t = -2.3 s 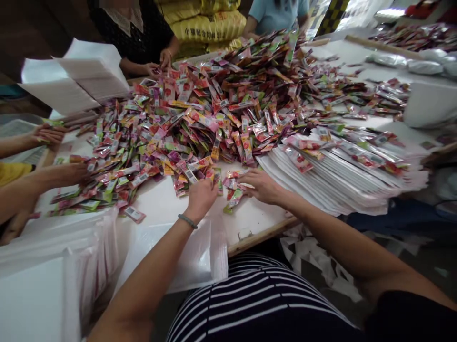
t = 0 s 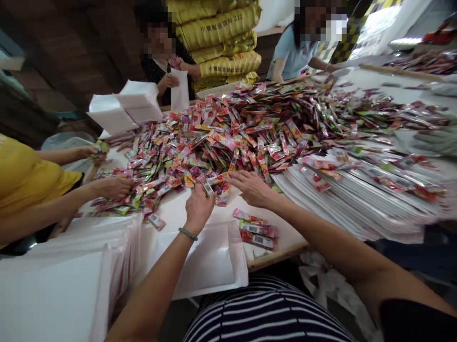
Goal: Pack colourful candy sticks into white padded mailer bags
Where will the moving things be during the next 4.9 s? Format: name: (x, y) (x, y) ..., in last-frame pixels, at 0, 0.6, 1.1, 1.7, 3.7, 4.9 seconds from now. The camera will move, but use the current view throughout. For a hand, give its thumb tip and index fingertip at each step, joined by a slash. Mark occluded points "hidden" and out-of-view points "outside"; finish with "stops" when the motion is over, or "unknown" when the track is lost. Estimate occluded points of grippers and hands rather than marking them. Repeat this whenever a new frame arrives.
white padded mailer bag: (200, 259) (200, 259) (200, 259) (200, 259) (180, 268) (182, 230)
bunch of colourful candy sticks: (256, 231) (256, 231) (256, 228) (258, 228) (257, 215) (191, 196)
left hand: (214, 194)/(206, 190) (202, 195)/(194, 186) (197, 196)/(192, 199) (206, 210)/(202, 213) (210, 269)/(211, 236) (193, 218)/(175, 191)
right hand: (240, 195)/(226, 186) (245, 185)/(245, 179) (249, 212)/(251, 209) (244, 201)/(241, 201) (256, 226)/(245, 210) unknown

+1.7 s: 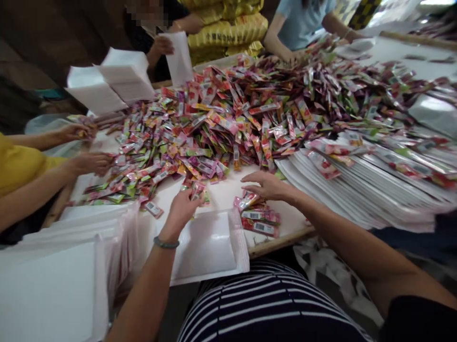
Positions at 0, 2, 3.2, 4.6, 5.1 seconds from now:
white padded mailer bag: (201, 246) (178, 255) (192, 214) (239, 205) (239, 213)
bunch of colourful candy sticks: (258, 216) (258, 202) (185, 187) (240, 190) hidden
left hand: (204, 197)/(200, 201) (209, 257)/(210, 224) (189, 212)/(166, 180) (243, 239)/(229, 202) (249, 248)/(242, 225)
right hand: (245, 188)/(241, 188) (257, 214)/(246, 198) unknown

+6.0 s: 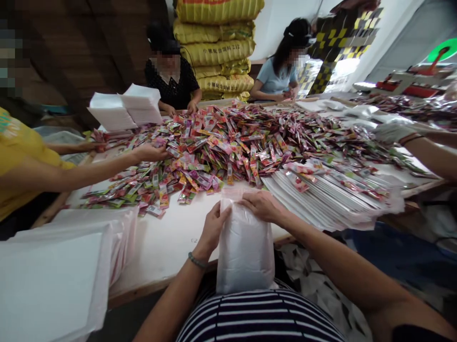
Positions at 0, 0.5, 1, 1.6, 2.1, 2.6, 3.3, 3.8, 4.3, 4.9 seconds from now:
white padded mailer bag: (245, 245) (249, 241) (249, 235) (246, 244) (250, 248) (250, 248) (250, 255) (260, 222) hidden hidden
left hand: (232, 206)/(234, 204) (232, 194)/(235, 197) (228, 194)/(228, 195) (231, 215)/(229, 212) (223, 222)/(237, 216) (226, 227)/(221, 217) (221, 224)/(215, 229) unknown
right hand: (238, 199)/(246, 206) (228, 192)/(224, 193) (308, 238)/(312, 244) (249, 214)/(251, 213) (271, 221)/(262, 222) (270, 226)/(260, 226) (222, 240)/(218, 241) (255, 202)/(265, 198) (309, 114)/(305, 119) (186, 206)/(185, 203)

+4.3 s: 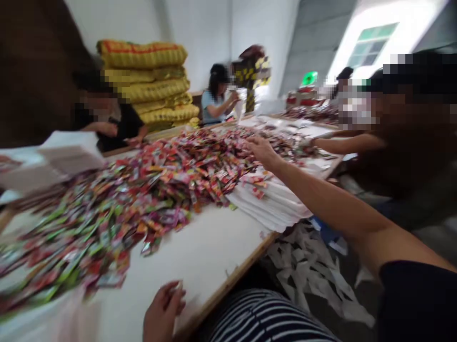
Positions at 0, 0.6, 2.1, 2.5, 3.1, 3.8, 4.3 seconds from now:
bunch of colourful candy sticks: hidden hidden (180, 281) (201, 288) (197, 303) (208, 292) (208, 292)
left hand: (183, 284)/(179, 285) (150, 262)/(151, 250) (176, 295)/(181, 297) (196, 304)/(193, 287) (183, 276)/(172, 273) (152, 298)/(155, 296) (152, 304)/(159, 301)
right hand: (242, 142)/(241, 146) (156, 262)/(154, 258) (201, 231)/(198, 229) (209, 239)/(206, 241) (201, 299)/(195, 296) (204, 244)/(203, 246) (185, 232)/(184, 236)

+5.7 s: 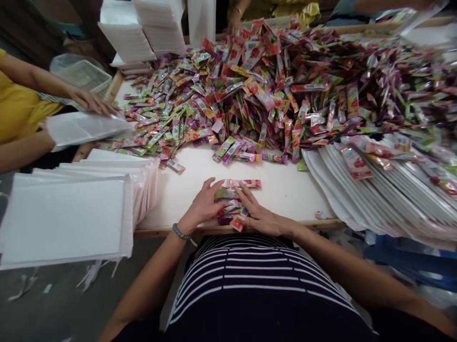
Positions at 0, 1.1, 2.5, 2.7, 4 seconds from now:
white padded mailer bag: (66, 220) (66, 220) (66, 227) (69, 226) (205, 176)
bunch of colourful candy sticks: (232, 205) (235, 205) (229, 212) (231, 209) (242, 192)
left hand: (227, 203)/(223, 181) (219, 213)/(223, 200) (114, 231)/(102, 217) (106, 235)/(101, 218) (228, 199)/(231, 180)
right hand: (240, 218)/(237, 185) (229, 200)/(226, 188) (243, 217)/(225, 203) (243, 216)/(226, 203) (253, 198)/(238, 181)

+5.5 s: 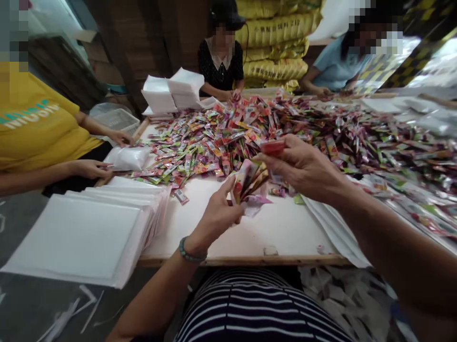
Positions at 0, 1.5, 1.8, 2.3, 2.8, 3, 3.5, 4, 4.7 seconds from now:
white padded mailer bag: (250, 190) (209, 196) (206, 233) (213, 230) stops
bunch of colourful candy sticks: hidden (238, 180) (240, 192) (267, 212) (267, 212) (262, 213) (274, 220) (273, 222) (270, 237)
left hand: (241, 209)/(235, 174) (195, 214)/(208, 180) (232, 256)/(243, 246) (246, 196)/(239, 187) (236, 187)/(229, 187) (235, 185)/(229, 185) (267, 206)/(276, 195) (253, 209)/(256, 208) (238, 178)/(245, 180)
right hand: (262, 160)/(256, 164) (238, 178)/(231, 174) (242, 210)/(238, 200) (272, 199)/(271, 205) (269, 206)/(268, 205) (270, 218)/(264, 212) (271, 233)/(263, 216) (283, 201)/(276, 200) (255, 175)/(254, 175)

